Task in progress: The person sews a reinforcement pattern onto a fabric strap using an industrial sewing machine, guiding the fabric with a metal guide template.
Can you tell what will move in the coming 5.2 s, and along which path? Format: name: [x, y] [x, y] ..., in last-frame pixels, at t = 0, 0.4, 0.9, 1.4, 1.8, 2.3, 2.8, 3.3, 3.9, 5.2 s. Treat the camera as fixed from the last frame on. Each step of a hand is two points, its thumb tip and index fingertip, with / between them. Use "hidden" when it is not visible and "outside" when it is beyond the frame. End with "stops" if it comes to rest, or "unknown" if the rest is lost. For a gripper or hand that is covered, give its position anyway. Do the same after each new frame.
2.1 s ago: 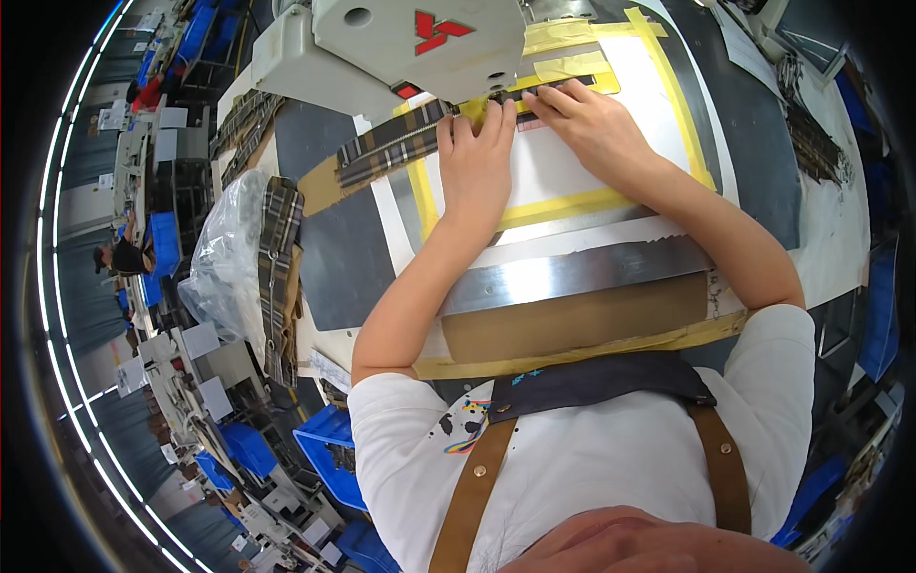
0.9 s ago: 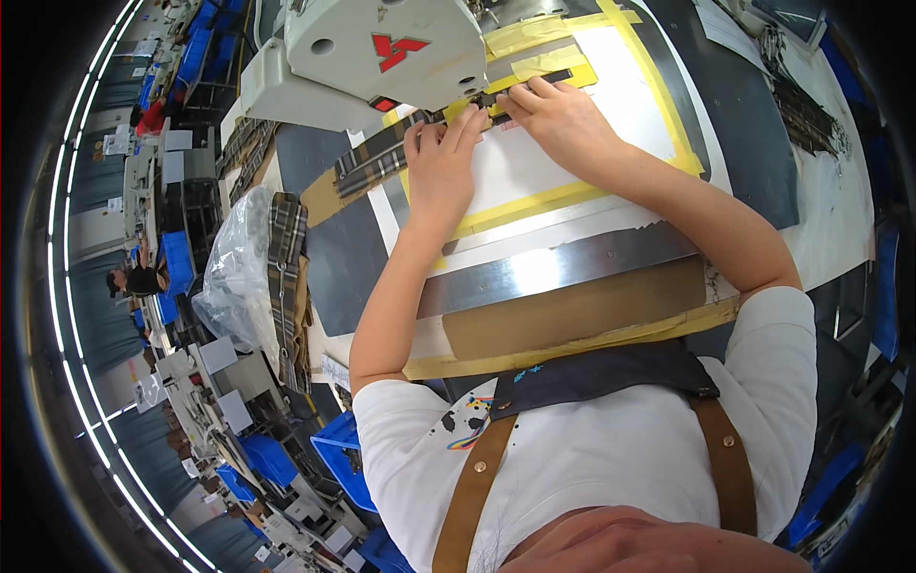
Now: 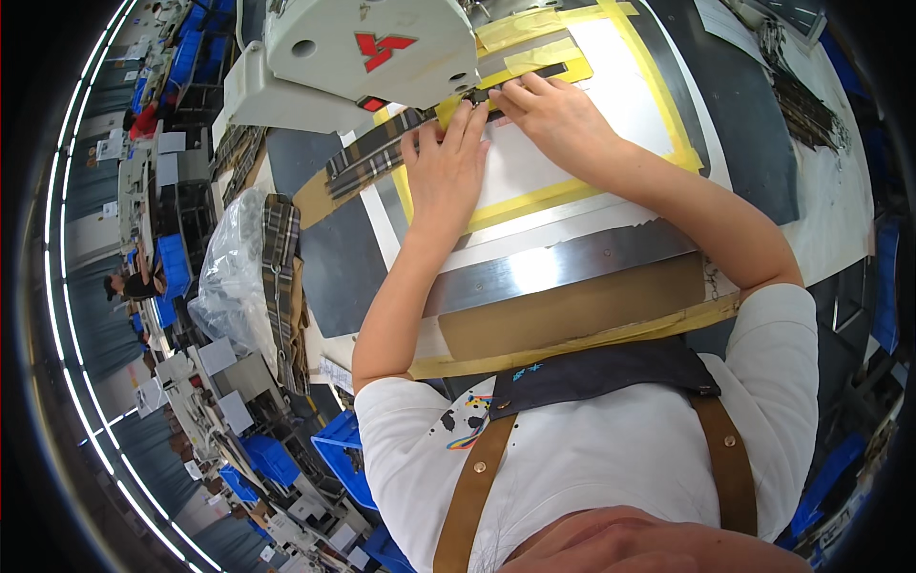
yellow hinged guide template: [532, 63] [527, 65] [526, 66] [522, 66] [522, 64] [523, 64] [523, 63] [523, 61] [523, 63] [514, 67]
left hand: [481, 145]/[483, 108] [489, 140]/[485, 106] [496, 136]/[488, 106] [499, 136]/[489, 104] [498, 135]/[487, 103] [497, 135]/[488, 104] [498, 135]/[486, 105] [497, 136]/[485, 107] [493, 134]/[486, 104] [471, 133]/[474, 101]
right hand: [510, 124]/[509, 103] [525, 119]/[497, 90] [537, 117]/[502, 91] [537, 119]/[503, 92] unknown

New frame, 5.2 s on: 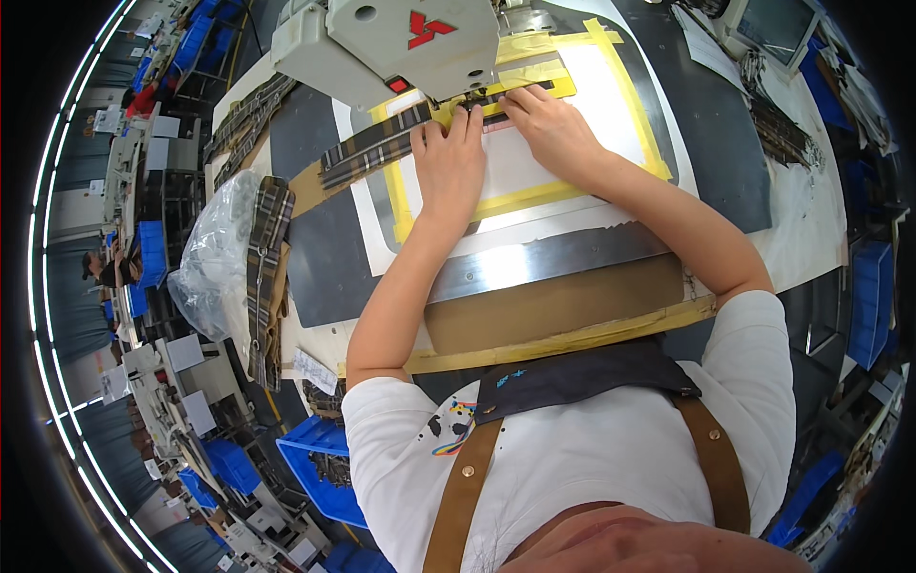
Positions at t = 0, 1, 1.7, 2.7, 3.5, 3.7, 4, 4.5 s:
plaid fabric strap with zipper: [408, 132] [396, 139] [390, 140] [376, 149] [369, 153] stops
yellow hinged guide template: [517, 80] [494, 90] [481, 95] [462, 105] [452, 110] stops
left hand: [470, 137]/[476, 108] [450, 147]/[459, 113] [443, 154]/[449, 121] [428, 154]/[448, 117] [420, 155]/[437, 119] stops
right hand: [530, 124]/[508, 102] [551, 110]/[522, 100] [543, 125]/[514, 106] [533, 126]/[502, 110] [512, 138]/[491, 114] stops

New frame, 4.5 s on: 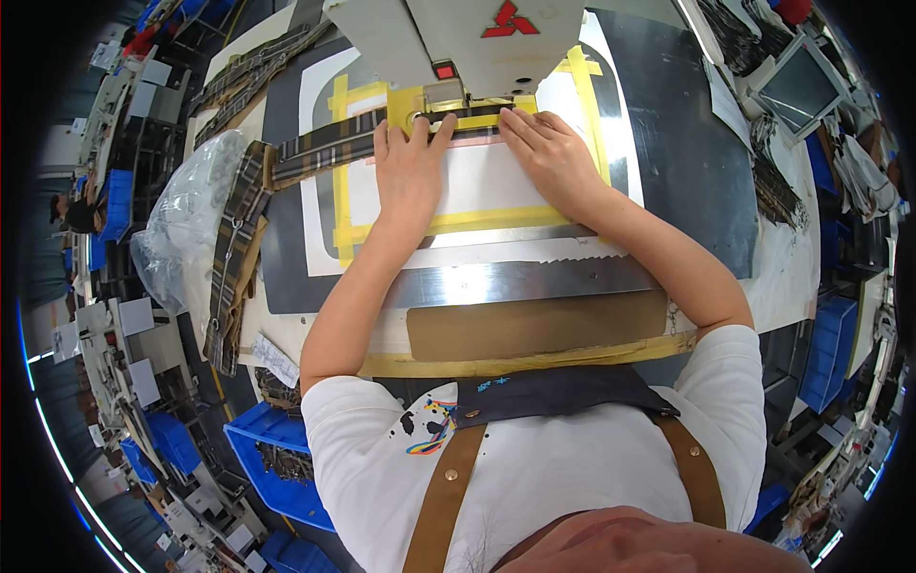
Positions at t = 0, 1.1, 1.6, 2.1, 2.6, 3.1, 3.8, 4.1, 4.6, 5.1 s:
plaid fabric strap with zipper: [374, 135] [432, 117] stops
yellow hinged guide template: [469, 109] [554, 88] stops
left hand: [424, 148]/[451, 114] [512, 151]/[511, 112] [497, 154]/[501, 116] [494, 147]/[498, 117] stops
right hand: [528, 150]/[512, 123] [543, 119]/[526, 104] [537, 126]/[522, 108] [535, 128]/[520, 109] [538, 127]/[520, 106] [548, 124]/[523, 107] [545, 124]/[523, 107] stops

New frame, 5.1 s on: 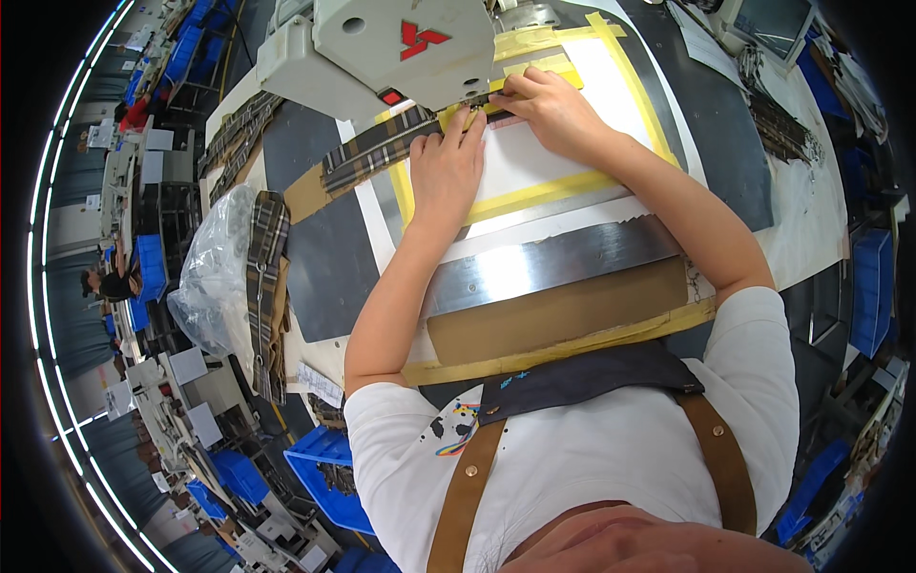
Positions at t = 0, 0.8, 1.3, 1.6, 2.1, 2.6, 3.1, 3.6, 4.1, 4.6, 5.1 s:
plaid fabric strap with zipper: [409, 133] [405, 135] [403, 137] [398, 137] [395, 140] [390, 142] [383, 145] [377, 147] [370, 151] stops
yellow hinged guide template: [521, 73] [512, 79] [498, 89] [490, 92] [485, 95] [480, 97] [471, 100] [467, 102] [458, 105] stops
left hand: [480, 145]/[481, 116] [474, 142]/[474, 114] [486, 139]/[473, 108] [484, 138]/[470, 106] [473, 140]/[462, 109] [458, 144]/[453, 113] [447, 147]/[444, 115] [440, 148]/[436, 119] [429, 149]/[429, 119] [425, 153]/[434, 116] [429, 149]/[436, 114]
right hand: [523, 115]/[497, 97] [539, 100]/[516, 92] [543, 104]/[515, 95] [541, 105]/[510, 96] [550, 101]/[520, 91] [561, 107]/[519, 97] [553, 114]/[514, 109] [552, 121]/[509, 115] [540, 122]/[499, 118] stops

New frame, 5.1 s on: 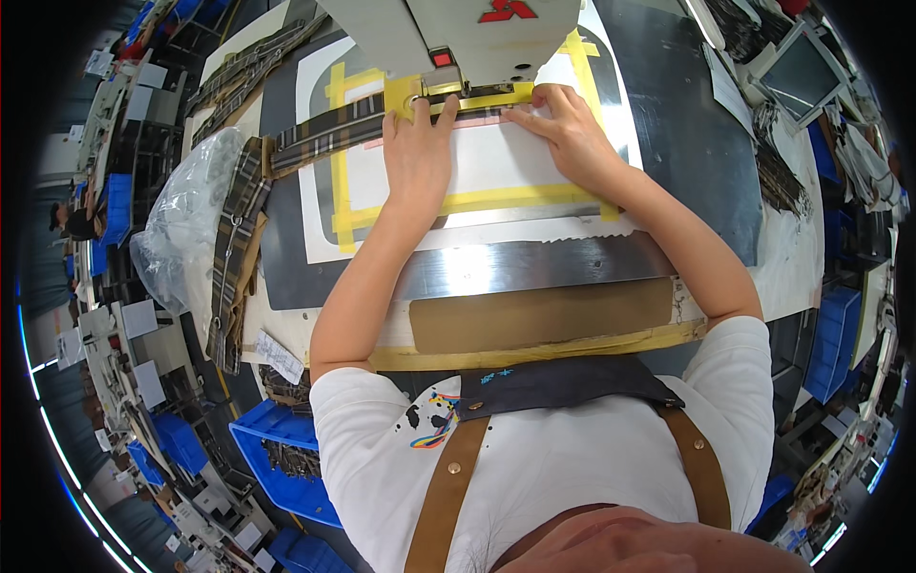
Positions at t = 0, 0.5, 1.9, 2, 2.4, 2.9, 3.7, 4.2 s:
plaid fabric strap with zipper: [374, 120] [379, 120] [498, 138] [492, 139] [493, 135] [479, 127] [486, 228] [504, 232]
yellow hinged guide template: [471, 90] [480, 91] [594, 96] [581, 80] [581, 68] stops
left hand: [436, 130]/[452, 96] [434, 134]/[453, 98] [530, 190]/[514, 132] [526, 193]/[497, 123] [524, 182]/[498, 122] [487, 144]/[492, 107] [512, 251]/[532, 219] [579, 290]/[599, 279]
right hand: [552, 127]/[513, 115] [553, 126]/[516, 113] [664, 122]/[658, 99] [659, 102]/[651, 83] [651, 119]/[644, 113] [600, 118]/[610, 114] [607, 255]/[608, 229] [619, 250]/[623, 239]

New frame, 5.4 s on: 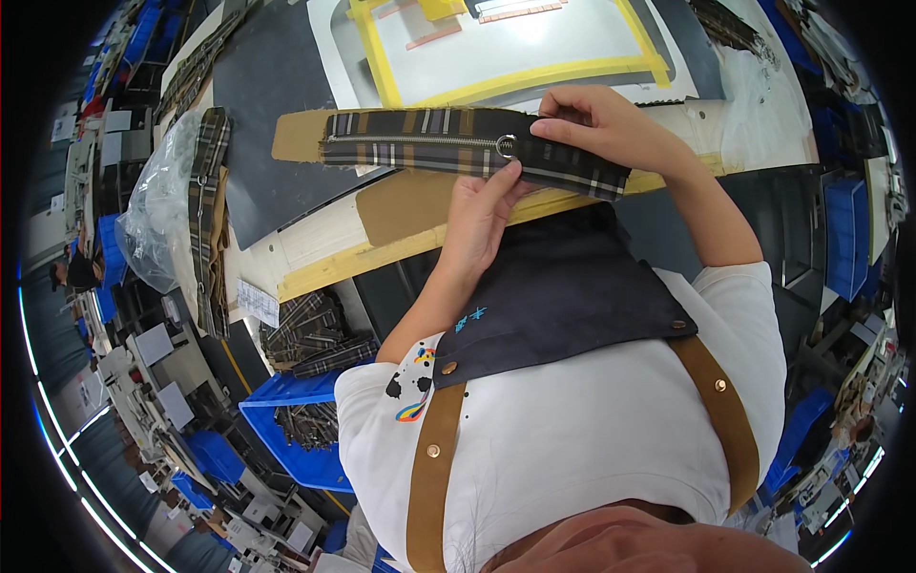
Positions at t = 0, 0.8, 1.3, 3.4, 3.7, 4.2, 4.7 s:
plaid fabric strap with zipper: [455, 142] [453, 144] [457, 142] [360, 138] [306, 137] [421, 89] [419, 91]
left hand: [515, 163]/[528, 158] [511, 167]/[521, 155] [510, 167]/[520, 163] [290, 138]/[286, 117] [315, 76]/outside [434, 87]/[437, 71] [501, 73]/[494, 46]
right hand: [539, 132]/[550, 132] [544, 121]/[538, 125] [559, 128]/[549, 129] [582, 185]/[565, 169] [510, 92]/[436, 107] [543, 55]/[529, 16] [531, 52]/[538, 48]

